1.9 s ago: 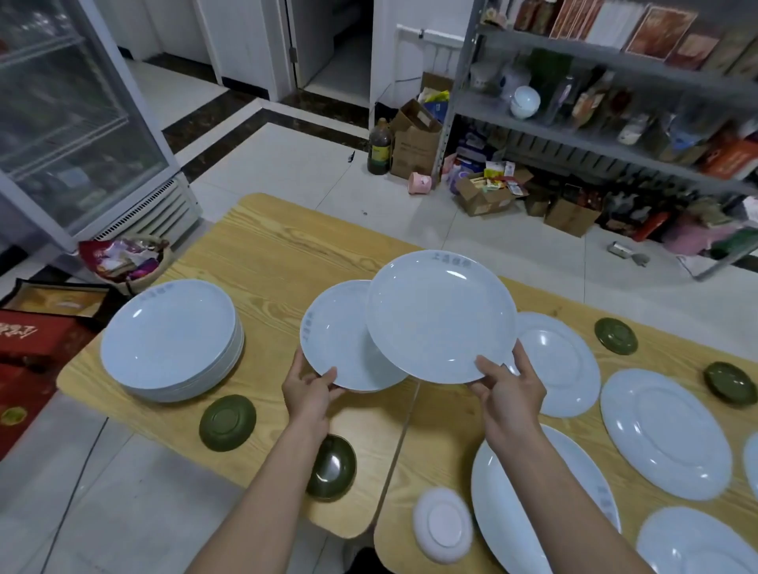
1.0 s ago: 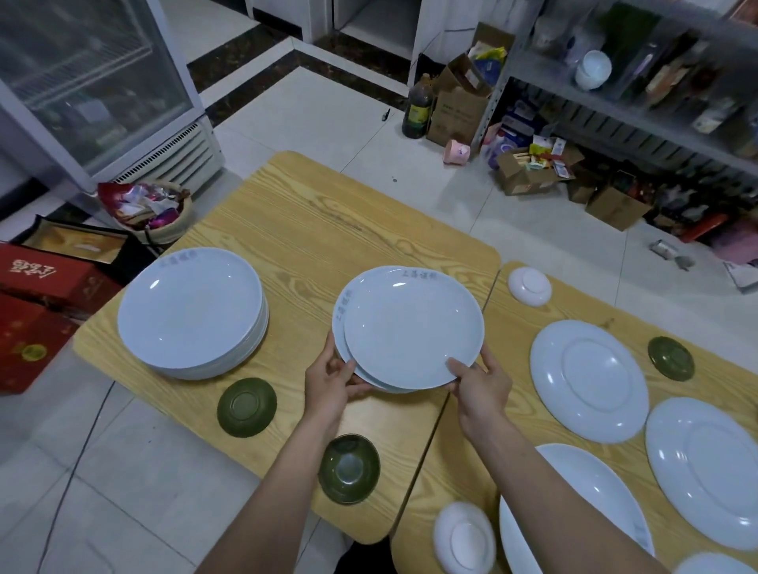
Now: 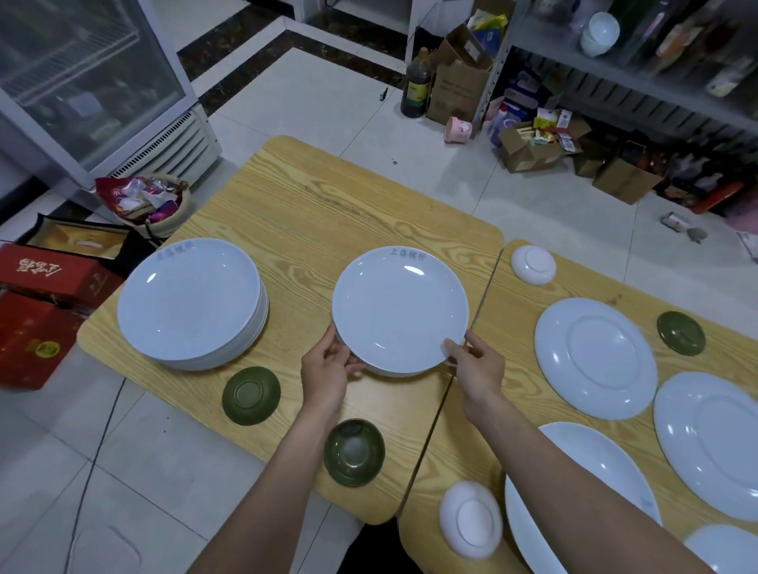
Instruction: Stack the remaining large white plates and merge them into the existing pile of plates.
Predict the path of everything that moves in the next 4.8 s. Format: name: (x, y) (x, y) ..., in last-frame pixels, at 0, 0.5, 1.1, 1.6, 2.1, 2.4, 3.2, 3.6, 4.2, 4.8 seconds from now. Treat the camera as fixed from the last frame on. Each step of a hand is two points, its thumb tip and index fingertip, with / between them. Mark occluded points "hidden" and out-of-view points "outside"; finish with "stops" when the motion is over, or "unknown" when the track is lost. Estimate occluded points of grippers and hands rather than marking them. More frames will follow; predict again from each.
left hand: (346, 347)/(333, 319) (496, 395)/(494, 347) outside outside outside outside outside outside outside outside
right hand: (444, 342)/(460, 328) (551, 414)/(562, 358) outside outside outside outside outside outside outside outside

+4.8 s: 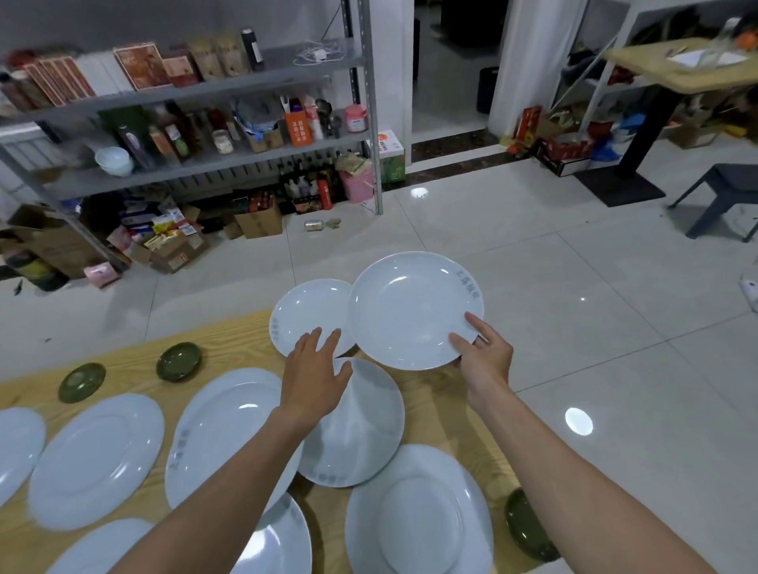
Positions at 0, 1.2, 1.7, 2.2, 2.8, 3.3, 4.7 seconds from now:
white plate with blue lettering: (416, 310) (362, 286) (330, 302) (232, 442) outside outside outside
white plate with blue lettering: (314, 316) (301, 307) (242, 331) (121, 529) outside outside outside
left hand: (348, 357)/(333, 326) (292, 340)/(261, 311) (238, 397)/(179, 363) outside outside outside outside
right hand: (451, 337)/(464, 314) (390, 311)/(409, 289) (379, 341)/(430, 298) (308, 506)/(358, 418) outside outside outside

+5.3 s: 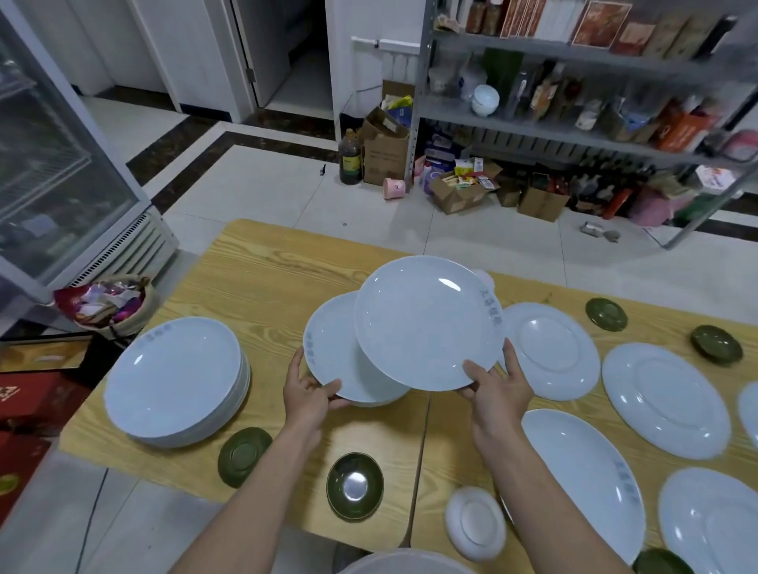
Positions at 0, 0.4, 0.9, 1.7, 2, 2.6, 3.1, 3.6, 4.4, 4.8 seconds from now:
white plate with blue lettering: (429, 323) (410, 334) (381, 340) (374, 342) (371, 342) (368, 341) (361, 335) stops
left hand: (342, 386)/(303, 346) (338, 378)/(302, 348) (337, 380)/(313, 342) (330, 385)/(311, 351) (331, 384)/(312, 349) (321, 372)/(318, 345) (403, 361)/(403, 322) (670, 467)/(676, 399) outside outside
right hand: (460, 363)/(500, 335) (440, 366)/(475, 344) (408, 367)/(442, 341) (404, 365)/(420, 343) (410, 375)/(417, 375) (417, 360)/(423, 353) (442, 382)/(452, 331) (737, 500)/outside outside outside

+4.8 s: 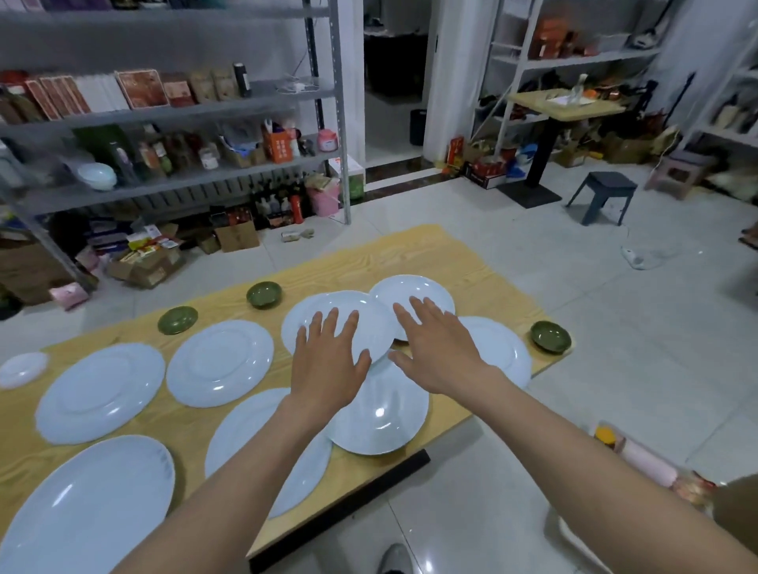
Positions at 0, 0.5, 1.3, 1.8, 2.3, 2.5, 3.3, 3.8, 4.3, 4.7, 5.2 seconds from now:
white plate with blue lettering: (349, 325) (349, 325) (343, 334) (339, 315) (342, 309) (342, 305) (332, 298) (284, 333) (157, 433) (55, 504) outside
white plate with blue lettering: (412, 303) (412, 303) (412, 303) (413, 308) (408, 314) (408, 311) (389, 309) (349, 351) (264, 434) (186, 497) (24, 508)
left hand: (366, 344)/(351, 306) (362, 336)/(344, 316) (352, 362)/(325, 354) (351, 340)/(321, 328) (359, 330)/(330, 321) (360, 328)/(328, 322) (356, 327)/(298, 328) (310, 381)/(236, 386) (181, 520)/(59, 558) outside outside
right hand: (390, 346)/(398, 295) (409, 320)/(410, 284) (424, 317)/(421, 289) (438, 309)/(439, 298) (443, 314)/(443, 306) (448, 306)/(442, 297) (430, 304)/(425, 280) (394, 341)/(390, 312) (318, 423)/(314, 377) (238, 481)/(240, 424) (66, 491)/(85, 433)

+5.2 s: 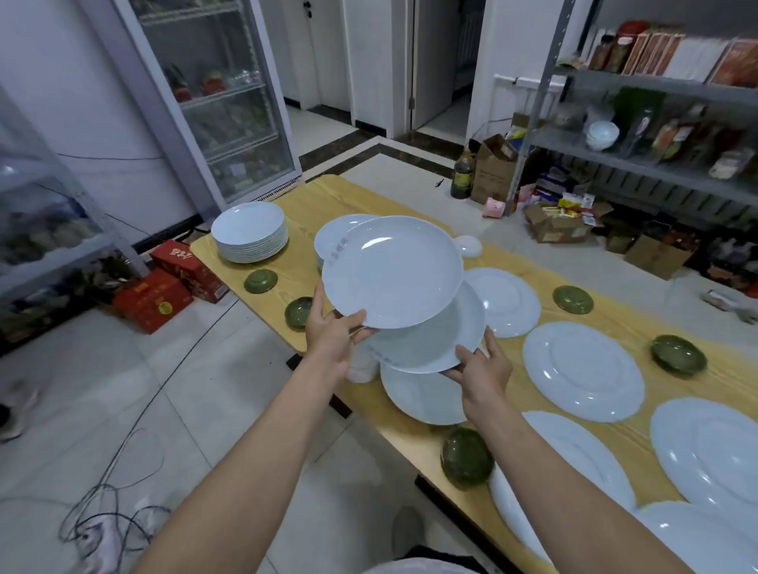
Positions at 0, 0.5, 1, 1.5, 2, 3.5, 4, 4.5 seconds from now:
white plate with blue lettering: (392, 272) (359, 219) (331, 188) (330, 177) (333, 182) (339, 206) (339, 214) (337, 214)
white plate with blue lettering: (428, 330) (393, 275) (354, 246) (350, 240) (354, 242) (338, 258) hidden hidden
left hand: (367, 314)/(326, 281) (341, 259)/(309, 236) (317, 222)/(300, 200) (318, 212)/(304, 192) (320, 216)/(308, 196) (325, 239)/(313, 217) (326, 248)/(324, 223) (324, 248)/(321, 236)
right hand: (453, 350)/(483, 326) (415, 290)/(441, 273) (369, 256)/(397, 250) (364, 248)/(393, 243) (368, 252)/(393, 248) (379, 244)/(378, 237) (378, 250)/(381, 247) (378, 250)/(383, 253)

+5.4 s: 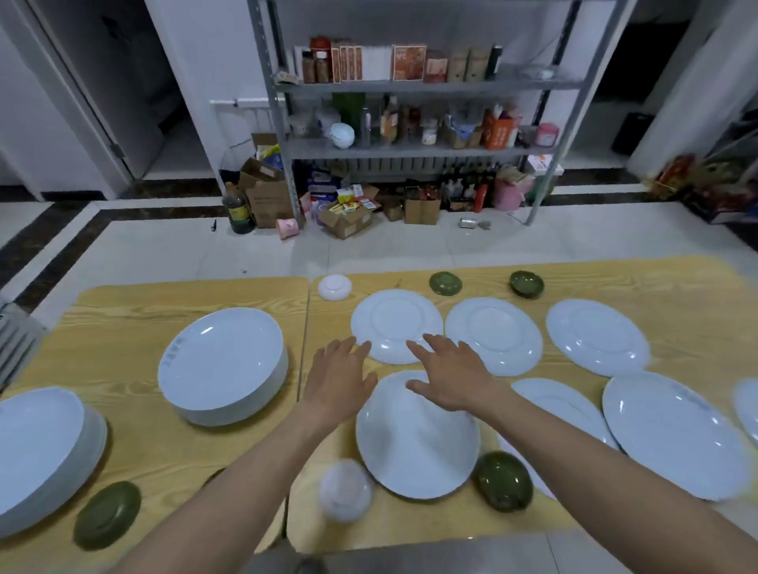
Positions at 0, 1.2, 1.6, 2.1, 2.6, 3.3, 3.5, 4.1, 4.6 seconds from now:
white plate with blue lettering: (597, 336) (597, 336) (597, 336) (603, 341) (598, 343) (610, 330) (620, 316) (643, 316) (667, 323)
left hand: (375, 370)/(367, 336) (649, 340)/(634, 309) (628, 326)/(608, 302) (604, 337)/(565, 321) (600, 335)/(547, 330) (617, 325)/(569, 319) (618, 314)/(583, 303) (618, 315)/(619, 299) (637, 321)/(641, 296)
right hand: (407, 377)/(409, 335) (668, 354)/(674, 318) (655, 325)/(658, 296) (641, 332)/(657, 333) (634, 333)/(643, 339) (645, 322)/(650, 313) (662, 300)/(666, 302) (705, 323)/(701, 306) (722, 344)/(717, 307)

